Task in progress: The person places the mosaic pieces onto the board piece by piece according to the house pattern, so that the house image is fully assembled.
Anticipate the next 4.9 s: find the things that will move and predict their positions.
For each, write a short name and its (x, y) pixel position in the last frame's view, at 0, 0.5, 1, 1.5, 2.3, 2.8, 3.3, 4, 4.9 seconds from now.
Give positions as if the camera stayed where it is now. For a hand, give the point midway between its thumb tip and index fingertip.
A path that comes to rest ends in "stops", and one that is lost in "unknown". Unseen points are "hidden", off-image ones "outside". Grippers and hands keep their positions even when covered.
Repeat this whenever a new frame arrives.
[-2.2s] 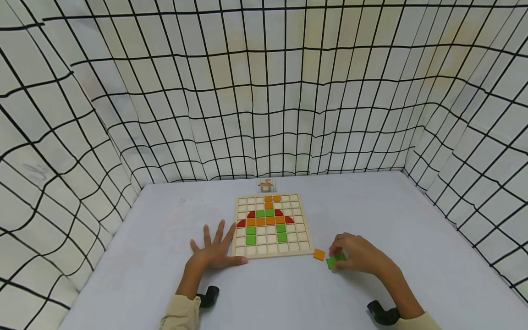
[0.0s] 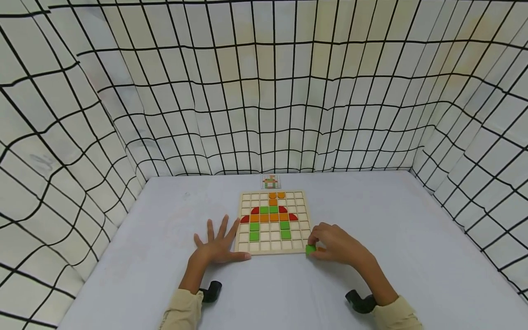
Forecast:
green square tile: (311, 249) (288, 245) (269, 245) (256, 245) stops
right hand: (300, 251) (277, 246) (257, 246) (246, 246) (243, 248) (244, 247) (247, 246) (278, 239) (311, 253)

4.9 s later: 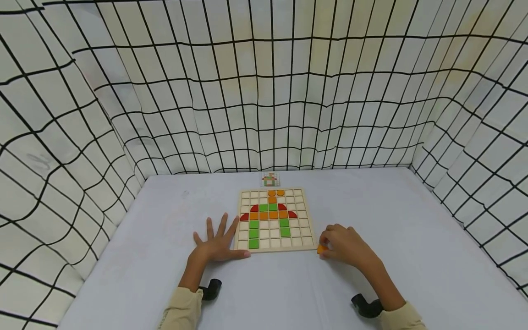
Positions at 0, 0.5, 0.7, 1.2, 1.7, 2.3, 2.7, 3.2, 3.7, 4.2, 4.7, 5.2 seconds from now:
orange square tile: (323, 249) (323, 249) (323, 248) (324, 245) (311, 238) (282, 239) (269, 242) (266, 243) stops
right hand: (311, 251) (312, 249) (313, 249) (315, 246) (301, 239) (272, 239) (258, 242) (256, 243) (255, 245) (255, 244) (256, 242) (268, 235)

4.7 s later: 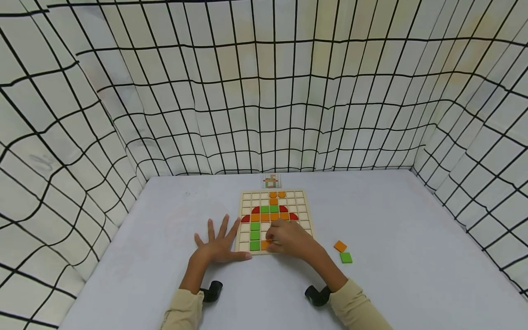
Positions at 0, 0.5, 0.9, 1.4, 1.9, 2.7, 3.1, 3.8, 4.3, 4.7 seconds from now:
orange square tile: (340, 247) (340, 247) (340, 246) (340, 245) (341, 244) (336, 244) (330, 243) (301, 243) (283, 243) (277, 244)
right hand: (257, 244) (270, 236) (289, 232) (313, 236) (325, 245) (325, 246) (320, 244) (289, 244) (271, 244) (266, 246)

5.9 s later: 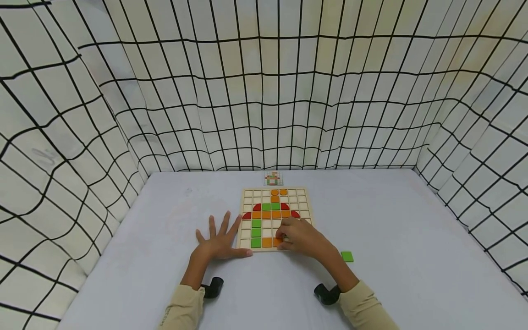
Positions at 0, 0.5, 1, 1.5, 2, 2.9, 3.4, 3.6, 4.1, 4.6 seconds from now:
green square tile: (346, 257) (346, 257) (347, 256) (347, 255) (348, 255) (344, 254) (332, 249) (322, 246) (296, 240) (289, 241)
right hand: (268, 244) (272, 242) (286, 239) (311, 244) (333, 256) (331, 256) (321, 249) (310, 247) (285, 242) (277, 243)

